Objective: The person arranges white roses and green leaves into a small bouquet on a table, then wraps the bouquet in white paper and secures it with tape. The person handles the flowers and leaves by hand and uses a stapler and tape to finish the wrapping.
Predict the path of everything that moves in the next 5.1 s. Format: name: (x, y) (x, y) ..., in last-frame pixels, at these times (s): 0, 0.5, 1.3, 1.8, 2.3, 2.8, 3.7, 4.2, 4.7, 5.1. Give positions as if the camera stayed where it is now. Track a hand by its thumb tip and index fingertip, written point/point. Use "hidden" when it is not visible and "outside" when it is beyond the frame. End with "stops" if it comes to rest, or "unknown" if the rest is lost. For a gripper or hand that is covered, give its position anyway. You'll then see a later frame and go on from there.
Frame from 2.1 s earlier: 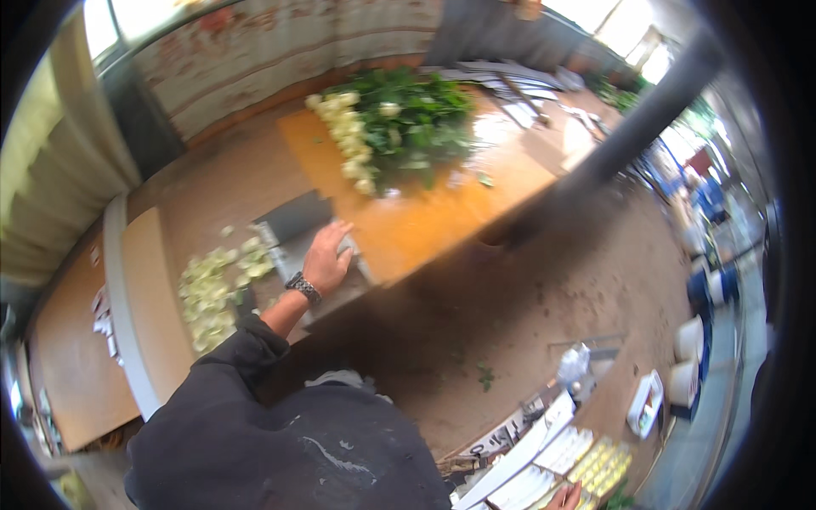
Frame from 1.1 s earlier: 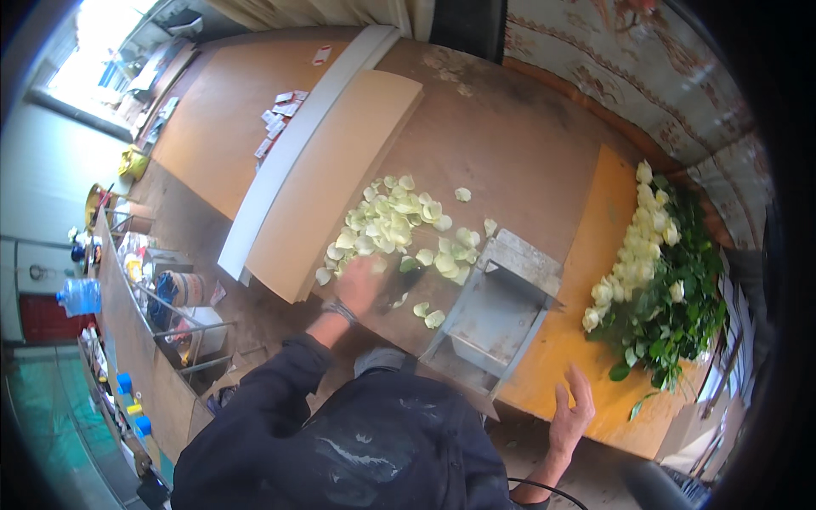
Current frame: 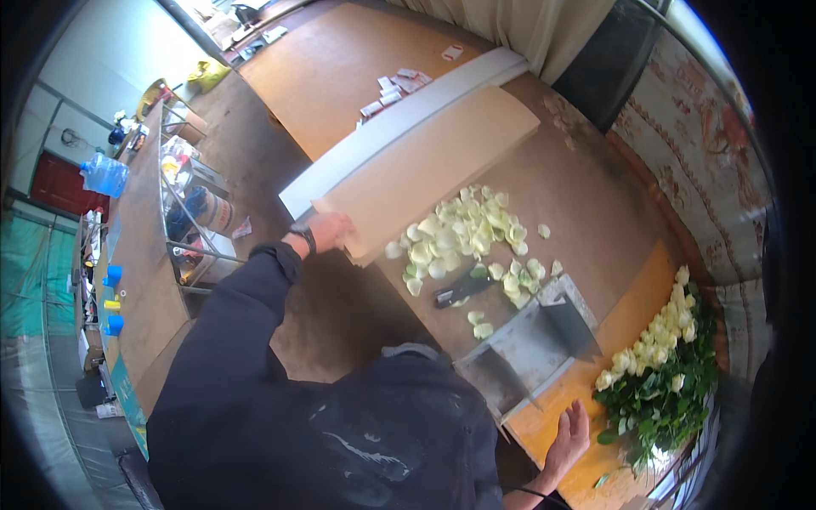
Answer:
brown cardboard sheet: (427, 170) (469, 151) (567, 342) (570, 337) (567, 341) (539, 345) stops
long white paper strip: (395, 124) (395, 124) (395, 124) (395, 124) (395, 124) (395, 124) (375, 133) (377, 129) (391, 122) (407, 129)
left hand: (340, 244)/(352, 229) (426, 194)/(435, 181) (503, 372)/(537, 346) (483, 365)/(514, 372) (493, 371)/(516, 379) (497, 368)/(513, 371) (296, 212)/(292, 180) (296, 202)/(297, 164) (302, 191)/(294, 152) (326, 198)/(344, 201)
right hand: (565, 418)/(578, 403) (606, 376)/(617, 358) (535, 385)/(538, 385) (611, 361)/(626, 348) (606, 363)/(613, 353) (576, 377)/(592, 373) (579, 430)/(598, 411) (572, 453)/(592, 442) (612, 437)/(628, 425) (635, 443)/(646, 434)

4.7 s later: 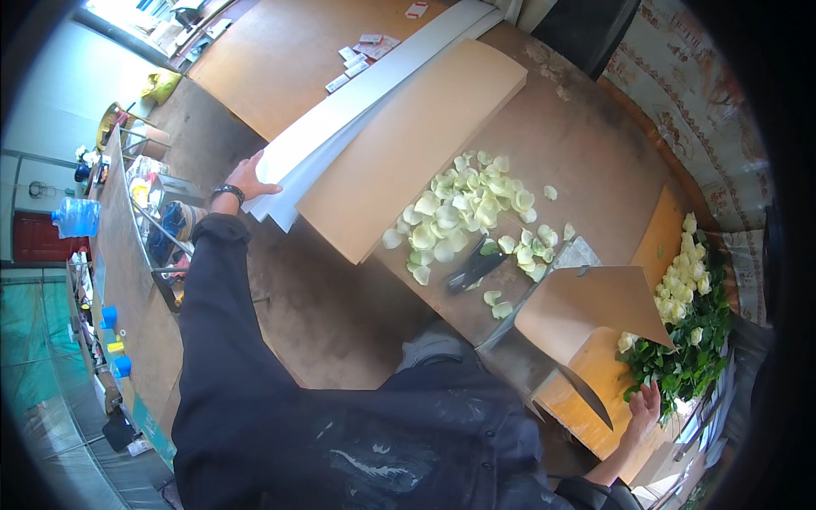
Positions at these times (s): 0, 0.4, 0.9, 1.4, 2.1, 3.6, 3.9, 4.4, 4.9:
brown cardboard sheet: (561, 319) (561, 319) (561, 319) (561, 319) (561, 319) (561, 319) (561, 319) (578, 356) (585, 353)
long white paper strip: (363, 96) (389, 103) (768, 280) (735, 404) (664, 371) (647, 330) (704, 242) (664, 256) (664, 256)
left hand: (278, 191)/(260, 149) (305, 200)/(326, 195) (594, 408)/(632, 320) (662, 340)/(666, 323) (540, 314)/(533, 313) (517, 349)/(528, 333) (520, 349)/(534, 333) (519, 397)/(540, 374) (529, 378)/(531, 369)
right hand: (638, 396)/(653, 382) (662, 403)/(671, 392) (671, 394)/(696, 322) (711, 365)/(722, 348) (656, 365)/(652, 348) (653, 326)/(649, 307) (698, 256)/(688, 257) (642, 335)/(648, 314) (538, 393)/(545, 371)

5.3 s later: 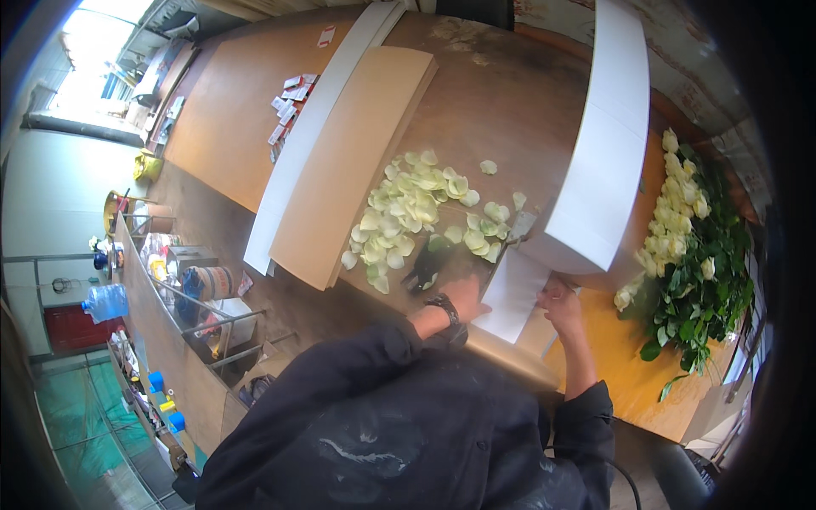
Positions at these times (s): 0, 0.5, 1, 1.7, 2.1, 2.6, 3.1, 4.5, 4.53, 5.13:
black stapler: (428, 264) (428, 264) (428, 264) (442, 232) (451, 212) (497, 232) (498, 233) (440, 241) stops
left hand: (488, 309)/(474, 285) (488, 316)/(480, 301) (465, 293)/(464, 283) (424, 258)/(443, 252) (440, 242)/(445, 231) (471, 236)/(493, 213) (476, 231)/(495, 210) (426, 260)/(428, 225) stops
right hand: (540, 296)/(547, 280) (533, 292)/(544, 291) (496, 312)/(508, 261) (498, 322)/(509, 262) (498, 323)/(509, 263) (498, 323)/(509, 264) (494, 327)/(508, 267) (640, 306)/(648, 287) (641, 304)/(648, 284) (642, 296)/(646, 275)

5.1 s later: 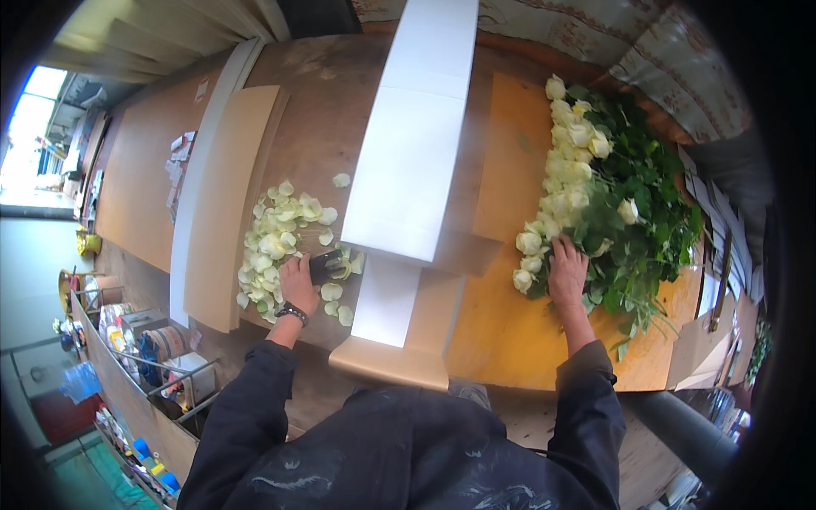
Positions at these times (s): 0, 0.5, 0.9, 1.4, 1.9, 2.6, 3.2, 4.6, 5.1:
black stapler: (325, 265) (325, 267) (326, 266) (327, 265) (321, 271) (325, 264) (324, 262) (328, 262) (302, 272)
small bunch of white roses: (543, 259) (562, 283) (560, 291) (567, 290) (599, 317) (618, 311) (632, 326) (714, 396) (452, 305)
left hand: (315, 287)/(306, 253) (319, 291)/(309, 255) (319, 290)/(309, 256) (315, 290)/(307, 255) (310, 290)/(305, 255) (310, 286)/(304, 252) (313, 280)/(305, 248) (322, 278)/(313, 246) (372, 338)/(382, 321)
right hand: (557, 261)/(555, 238) (573, 282)/(570, 271) (562, 298)/(560, 277) (574, 289)/(575, 268) (602, 310)/(608, 293) (616, 310)/(623, 295) (631, 324)/(643, 306) (713, 388)/(737, 383) (466, 311)/(463, 286)

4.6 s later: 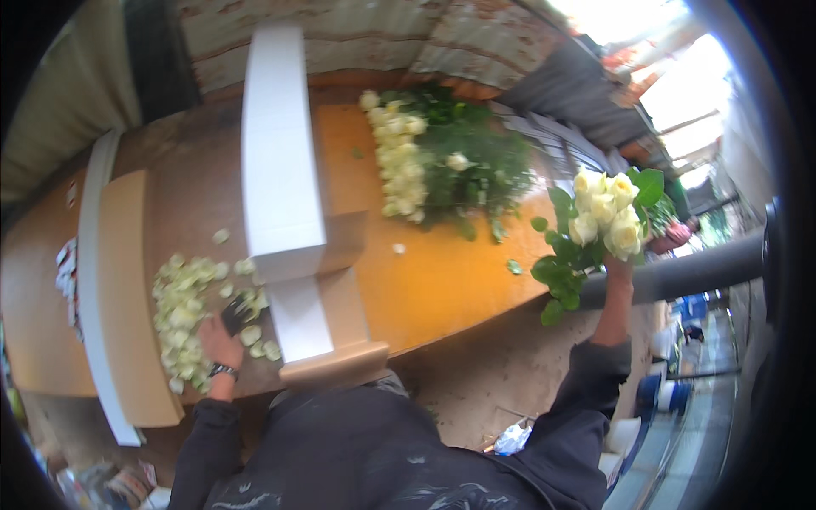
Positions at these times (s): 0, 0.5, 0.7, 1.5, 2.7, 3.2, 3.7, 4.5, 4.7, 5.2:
black stapler: (235, 315) (218, 320) stops
small bunch of white roses: (604, 227) (348, 291) (310, 298) (318, 304) (299, 294) stops
single white rose: hidden hidden hidden (320, 323) (308, 336) (306, 326) (299, 316) (300, 322) (282, 320) (292, 324)
left hand: (234, 337)/(215, 310) (304, 356)/(304, 341) (309, 355)/(314, 349) (302, 335)/(305, 331) (303, 335)/(308, 323) (309, 320)/(305, 325) (283, 353)/(251, 295) (298, 330)/(299, 323) (272, 300)/(266, 293) (302, 338)/(290, 317)
right hand: (602, 227)/(618, 207) (367, 292)/(354, 274) (342, 314)/(324, 286) (354, 312)/(344, 301) (349, 317)/(341, 317) (338, 321)/(330, 321) (343, 307)/(331, 306) (325, 321)/(336, 317) (325, 324)/(327, 316) (326, 321)/(324, 323)

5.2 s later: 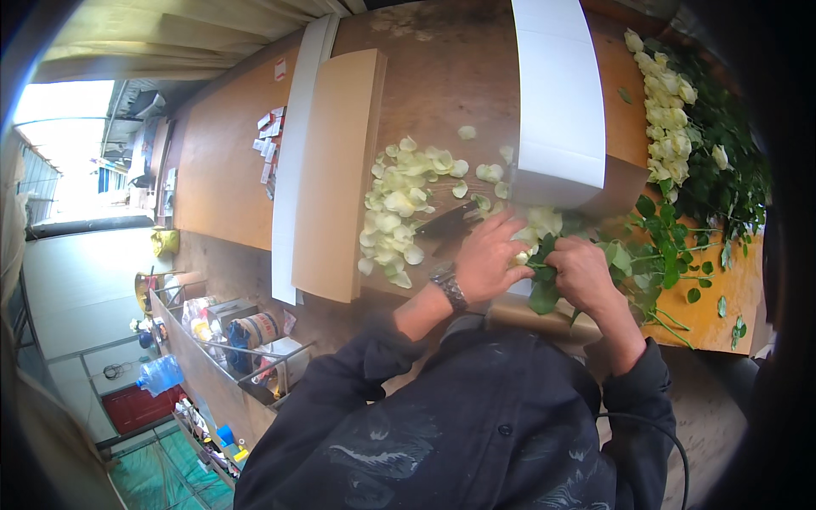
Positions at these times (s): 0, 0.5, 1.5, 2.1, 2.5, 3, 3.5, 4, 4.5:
small bunch of white roses: (553, 228) (553, 228) (553, 228) (553, 228) (553, 228) (559, 256) (568, 261) (567, 263) (577, 278)
single white rose: (523, 255) (544, 262) (528, 287) (530, 271) (581, 322) hidden hidden (703, 252) (573, 259)
left hand: (527, 275)/(524, 247) (474, 200)/(458, 185) (531, 288)/(541, 276) (532, 252)/(550, 253) (555, 261)/(558, 225) (539, 279)/(532, 274) (552, 263)/(562, 243) (537, 273)/(539, 258) (533, 256)/(541, 243)
right hand: (558, 268)/(554, 269) (596, 268)/(589, 264) (609, 270)/(606, 265) (651, 261)/(645, 258) (697, 243)/(695, 235) (742, 252)/(748, 238) (740, 241)/(747, 225) (742, 236)/(747, 223) (726, 240)/(728, 232)

